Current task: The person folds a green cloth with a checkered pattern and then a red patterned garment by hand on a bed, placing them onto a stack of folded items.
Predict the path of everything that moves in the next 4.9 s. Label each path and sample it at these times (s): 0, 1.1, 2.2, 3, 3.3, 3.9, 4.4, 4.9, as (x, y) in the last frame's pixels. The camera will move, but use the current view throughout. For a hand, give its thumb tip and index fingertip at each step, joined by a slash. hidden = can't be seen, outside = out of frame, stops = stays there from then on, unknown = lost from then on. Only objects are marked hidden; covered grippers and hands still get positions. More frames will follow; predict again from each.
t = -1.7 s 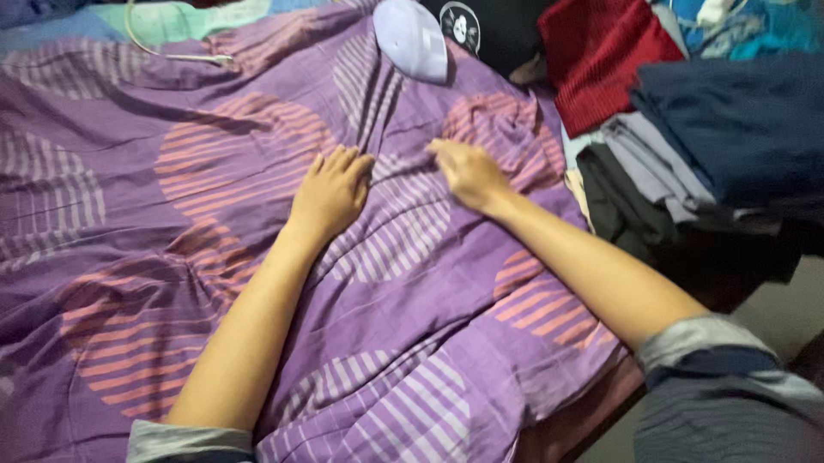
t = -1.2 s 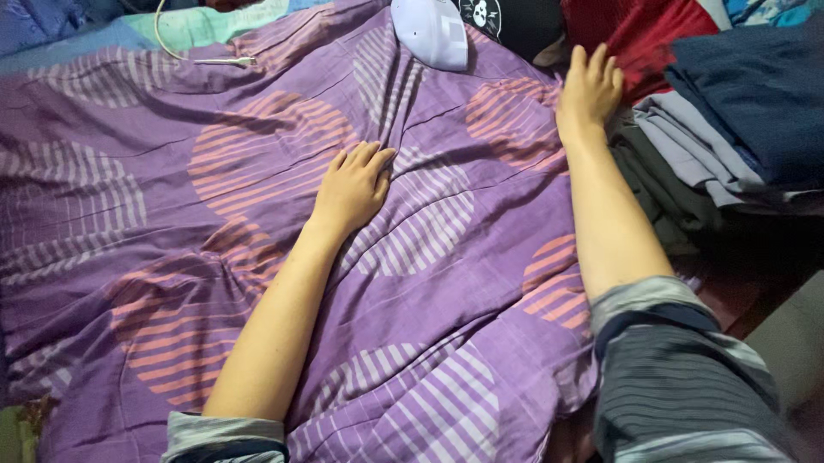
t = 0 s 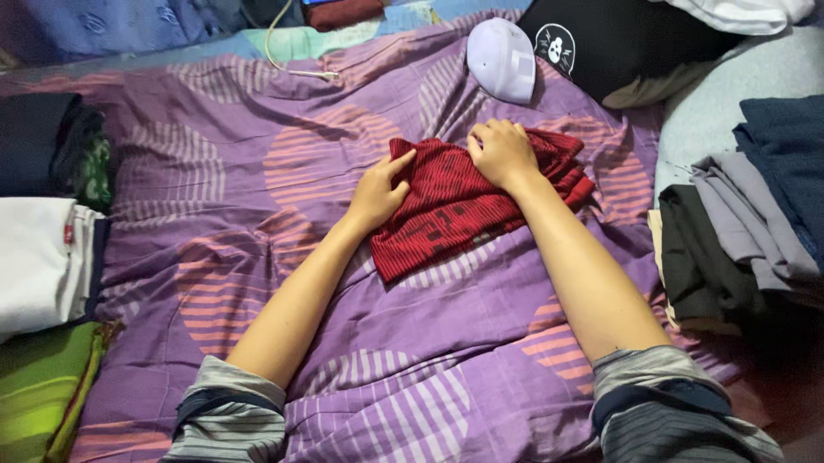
red patterned shirt: (461, 203) (459, 206) (435, 200) (337, 176) (360, 187) (334, 166) (345, 173) (347, 175)
left hand: (403, 183)/(413, 149) (405, 186)/(416, 160) (373, 160)/(375, 111) (391, 165)/(384, 153) (371, 156)/(366, 158) (63, 92)/(93, 105) (394, 179)/(382, 179) (405, 212)/(400, 203)
right hand: (471, 138)/(475, 139) (469, 141)/(474, 141) (438, 162)/(451, 144) (425, 137)/(437, 154) (416, 168)/(427, 183) (551, 32)/(529, 34) (467, 88)/(468, 109) (472, 161)/(492, 169)

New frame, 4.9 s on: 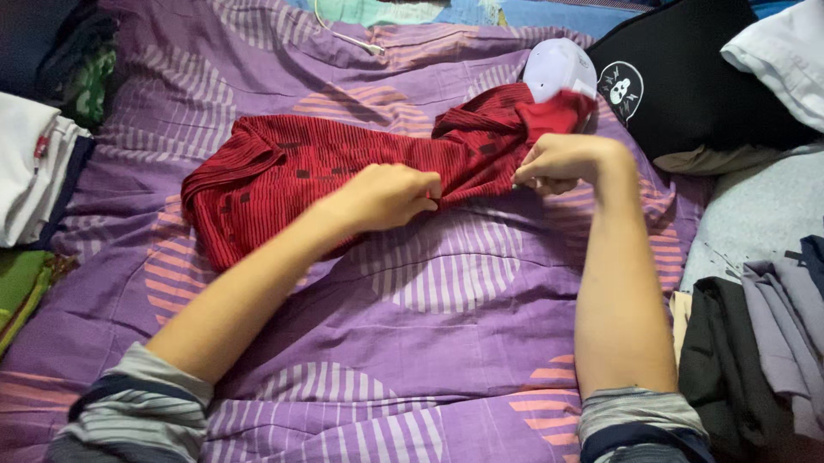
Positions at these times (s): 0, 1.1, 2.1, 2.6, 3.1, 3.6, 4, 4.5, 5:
red patterned shirt: (380, 157) (436, 199) (419, 107) (417, 106) (435, 221) (426, 230) (429, 201) (427, 242) (431, 213)
left hand: (433, 213)/(429, 201) (397, 206)/(390, 211) (245, 48)/(212, 29) (338, 128)/(341, 115) (264, 85)/(280, 117) (309, 118)/(282, 124) (209, 48)/(197, 48) (368, 139)/(400, 98) (256, 69)/(267, 62)
right hand: (514, 176)/(532, 191) (538, 82)/(535, 56) (627, 54)/(656, 35) (401, 160)/(413, 150) (676, 51)/(603, 120) (538, 162)/(565, 181) (643, 54)/(636, 56) (499, 117)/(483, 107) (599, 58)/(598, 48)

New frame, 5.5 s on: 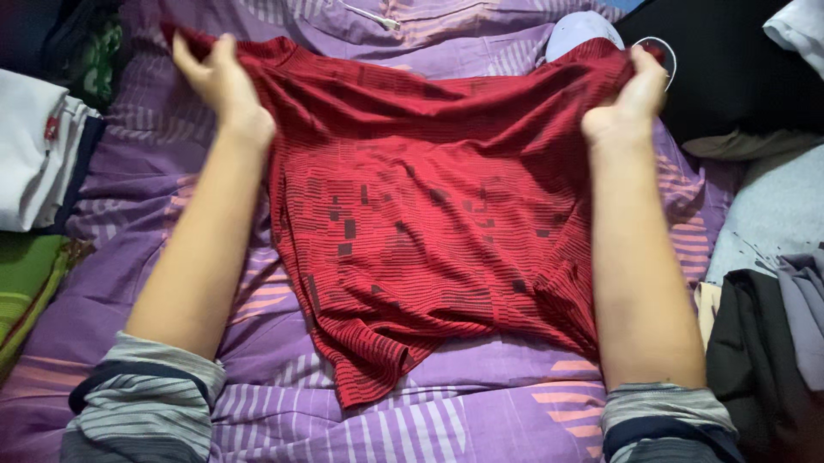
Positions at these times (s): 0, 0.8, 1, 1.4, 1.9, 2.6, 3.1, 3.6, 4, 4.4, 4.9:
red patterned shirt: (431, 206) (442, 215) (441, 214) (434, 225) (446, 208) (444, 221) (431, 224) (424, 223) stops
left hand: (234, 38)/(205, 31) (254, 76)/(258, 75) (307, 70)/(296, 67) (388, 111)/(390, 114) (308, 64)/(277, 47) (383, 100)/(372, 87) (395, 104)/(390, 91) (408, 121)/(382, 89) (414, 129)/(384, 90) (415, 129)/(394, 83) (415, 143)/(398, 83)
right hand: (631, 42)/(627, 35) (645, 59)/(628, 56) (578, 44)/(585, 38) (491, 115)/(492, 110) (627, 49)/(625, 40) (581, 50)/(571, 44) (461, 89)/(453, 103) (444, 113)/(436, 88) (435, 123)/(432, 91) (433, 116)/(433, 82) (435, 112)/(430, 77)

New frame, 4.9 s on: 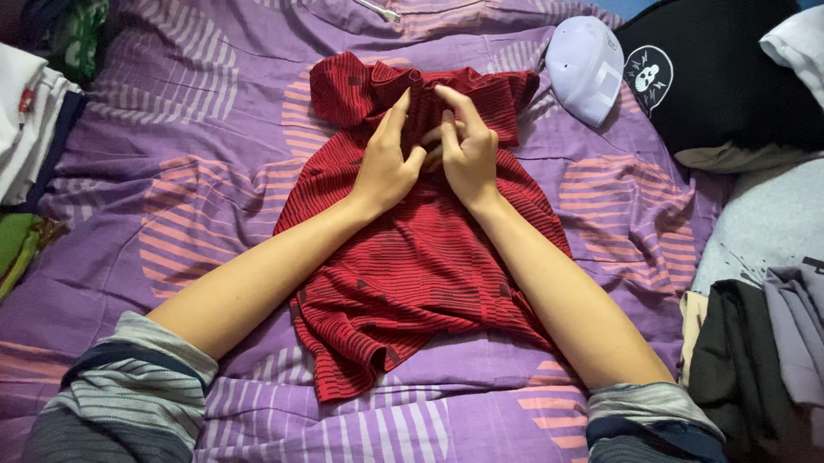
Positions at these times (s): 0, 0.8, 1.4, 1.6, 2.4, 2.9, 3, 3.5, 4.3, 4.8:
red patterned shirt: (422, 231) (425, 235) (427, 231) (428, 233) (517, 168) (470, 178) (471, 179) (458, 176) stops
left hand: (420, 147)/(407, 86) (428, 167)/(427, 94) (427, 159)/(418, 116) (432, 167)/(436, 138) (449, 246)/(472, 246) (353, 164)/(374, 167) (345, 166)/(367, 171) (327, 134)/(330, 135) (311, 166)/(339, 151) (317, 164)/(327, 144)
right hand: (442, 117)/(439, 82) (446, 125)/(447, 109) (441, 135)/(432, 119) (456, 120)/(445, 111) (693, 95)/(690, 82) (670, 125)/(667, 112) (669, 125)/(666, 113) (675, 131)/(669, 125) (640, 138)/(637, 135) (632, 140)/(632, 134)

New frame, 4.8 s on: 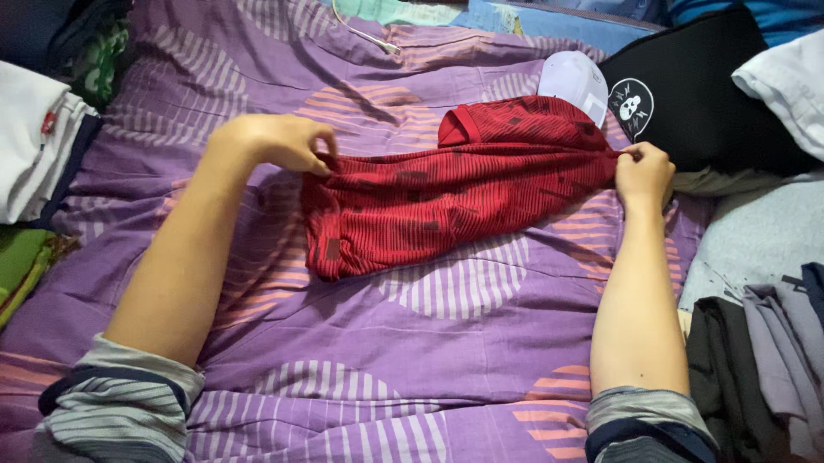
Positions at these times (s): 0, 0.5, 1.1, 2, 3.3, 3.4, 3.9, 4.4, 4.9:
red patterned shirt: (463, 190) (456, 196) (453, 199) (463, 196) (432, 178) (421, 157) (483, 94) (425, 200) (426, 117)
left hand: (321, 177)/(330, 158) (309, 167)/(341, 151) (321, 191)/(300, 182) (347, 215)/(341, 206) (269, 115)/(270, 95) (232, 93)/(232, 75) (186, 26)/(168, 15) (189, 38)/(200, 31) (135, 73)/(157, 64)
right hand: (627, 156)/(626, 149) (454, 154)/(450, 154) (426, 193)/(422, 165) (497, 212)/(492, 203) (635, 121)/(625, 114) (659, 102)/(657, 95) (652, 74)/(661, 68) (629, 133)/(632, 121) (641, 148)/(641, 127)

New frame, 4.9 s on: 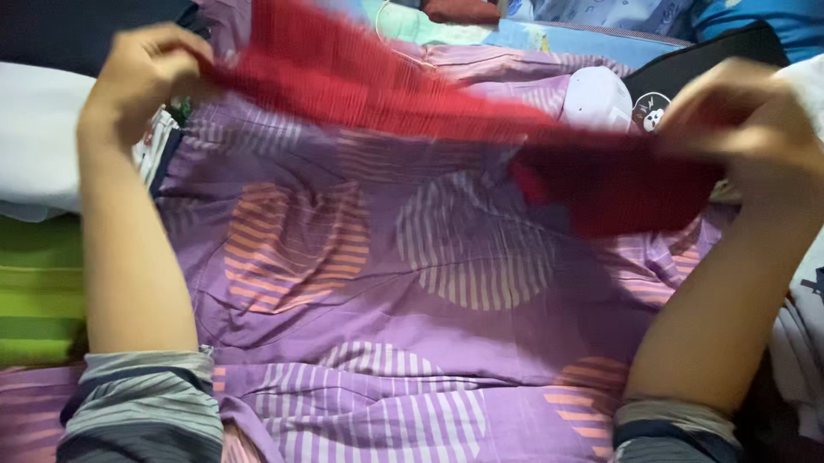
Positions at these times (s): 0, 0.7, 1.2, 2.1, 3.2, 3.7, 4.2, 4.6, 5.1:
red patterned shirt: (463, 116) (418, 230) (426, 190) (424, 190) (417, 192) (433, 193) stops
left hand: (199, 75)/(218, 67) (293, 123)/(256, 126) (239, 93)/(210, 63) (461, 254)/(465, 237) (467, 253)/(474, 243) (501, 274)/(512, 254) (501, 268)/(508, 244) (510, 271)/(512, 254) (511, 276)/(515, 263)
right hand: (669, 145)/(670, 125) (594, 146)/(586, 155) (623, 140)/(629, 133) (500, 265)/(531, 249) (604, 286)/(605, 272) (588, 302)/(561, 288) (535, 291)/(548, 262) (568, 271)/(572, 267) (558, 287)/(567, 276)

